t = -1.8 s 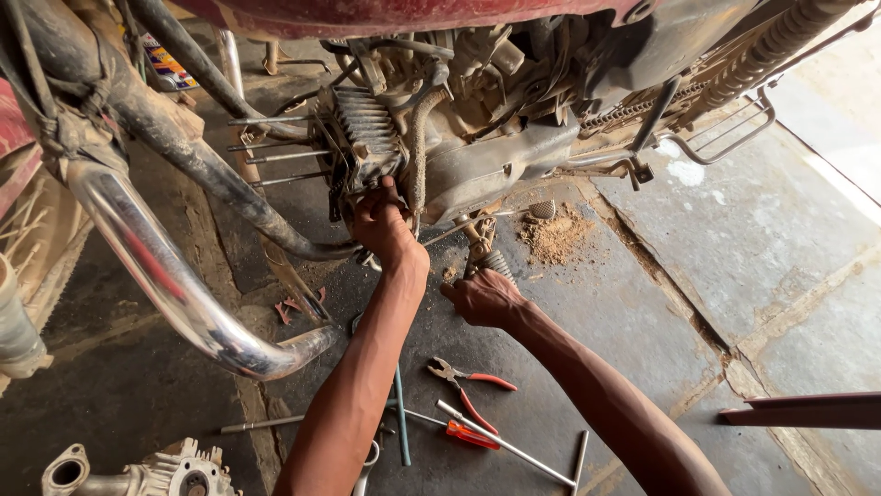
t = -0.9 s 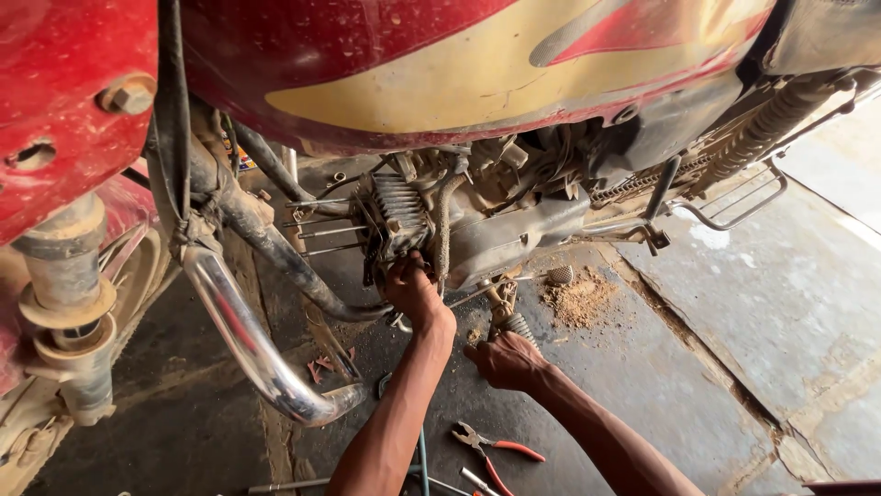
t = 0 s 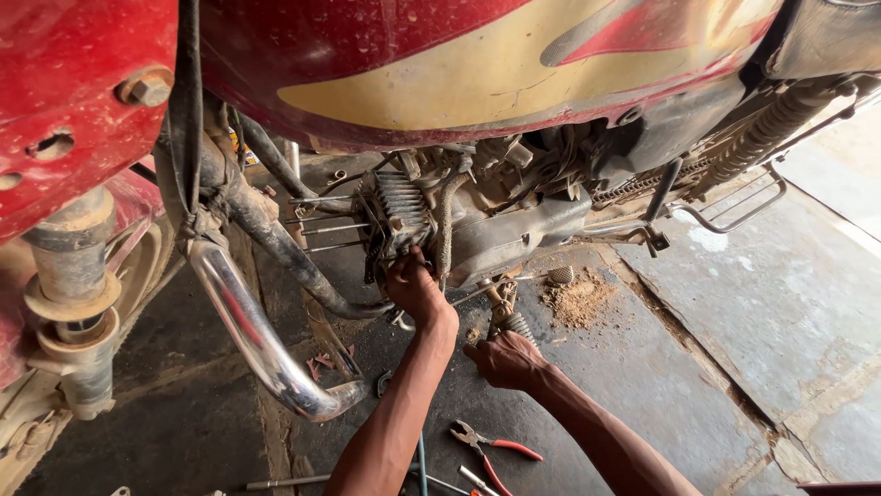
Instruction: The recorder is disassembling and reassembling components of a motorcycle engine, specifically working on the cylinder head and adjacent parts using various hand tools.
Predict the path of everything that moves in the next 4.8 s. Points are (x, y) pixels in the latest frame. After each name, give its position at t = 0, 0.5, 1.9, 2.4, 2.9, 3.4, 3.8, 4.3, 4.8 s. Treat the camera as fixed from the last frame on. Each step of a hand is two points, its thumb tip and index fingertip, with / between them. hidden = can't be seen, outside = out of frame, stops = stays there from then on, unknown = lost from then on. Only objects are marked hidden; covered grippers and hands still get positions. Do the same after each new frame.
right hand: (482, 358)/(479, 354) (464, 355)/(456, 346) (479, 336)/(473, 335) (478, 340)/(473, 337) (475, 345)/(473, 343) stops

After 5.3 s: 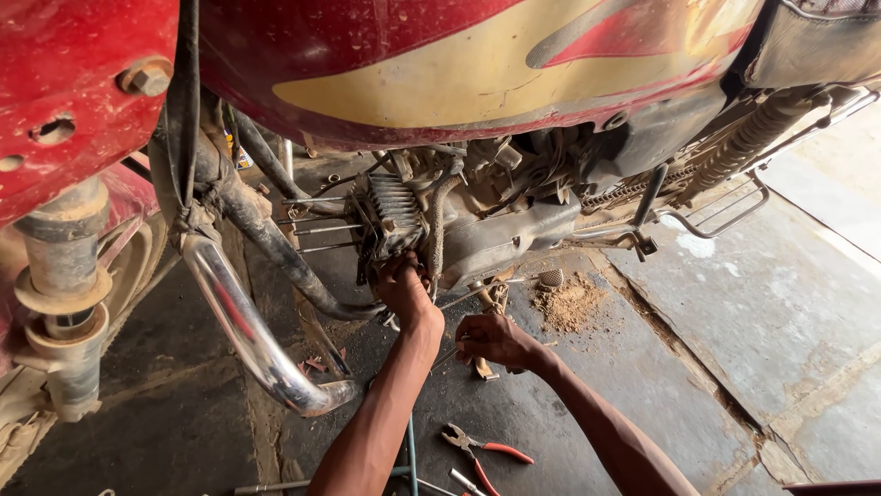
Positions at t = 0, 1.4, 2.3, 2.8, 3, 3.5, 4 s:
small steel spanner: (446, 357) (445, 358) (449, 358) (447, 359) (451, 364) (443, 402) hidden
small dark chain guide roller: hidden hidden hidden hidden (405, 291) (383, 407) (377, 429)
left hand: (412, 256)/(409, 253) (405, 247)/(406, 259) (406, 279)/(406, 283) (402, 255)/(398, 260) (400, 286)/(401, 293) (385, 401)/(383, 392) (385, 430)/(382, 420)
right hand: (459, 346)/(459, 344) (458, 347)/(457, 343) (457, 345)/(457, 340) (461, 348)/(460, 345) (459, 348)/(459, 346) (446, 386)/(446, 389) (435, 427)/(433, 419)

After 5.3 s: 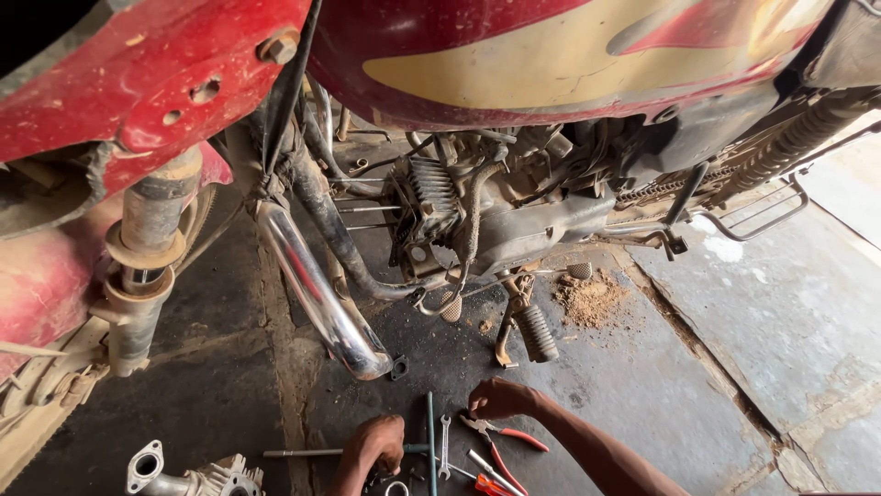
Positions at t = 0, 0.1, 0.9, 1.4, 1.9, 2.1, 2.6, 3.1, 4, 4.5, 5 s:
left hand: (397, 460)/(393, 445) (396, 460)/(388, 444) (293, 208)/(292, 199) (407, 170)/(390, 148) (433, 186)/(420, 138) (434, 200)/(432, 138) (428, 234)/(428, 147) (427, 233)/(429, 151) (426, 241)/(420, 164) (415, 236)/(415, 150) (417, 227)/(410, 138)
right hand: (473, 415)/(468, 413) (476, 413)/(471, 414) (427, 292)/(418, 296) (409, 272)/(412, 255) (411, 264)/(415, 256) (423, 248)/(423, 252) (427, 249)/(428, 249) (420, 248)/(417, 257) (415, 262)/(409, 263) (419, 278)/(407, 255) (424, 257)/(441, 224)

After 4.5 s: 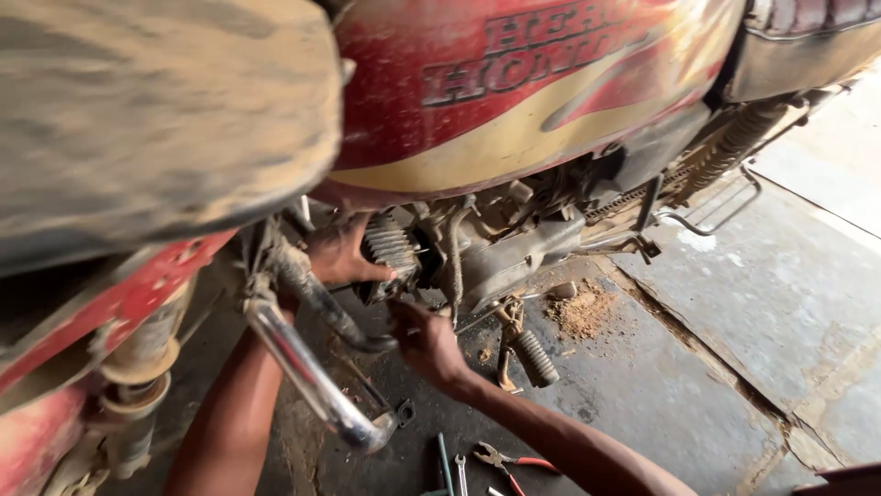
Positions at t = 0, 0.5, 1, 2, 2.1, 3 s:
left hand: (391, 283)/(380, 199) (392, 275)/(373, 189) (387, 276)/(371, 193) (356, 258)/(346, 264) (353, 265)/(346, 279) (349, 262)/(368, 281)
right hand: (401, 326)/(386, 305) (403, 304)/(415, 268) (399, 296)/(404, 272) (397, 283)/(391, 292) (393, 283)/(385, 290) (394, 281)/(393, 295)

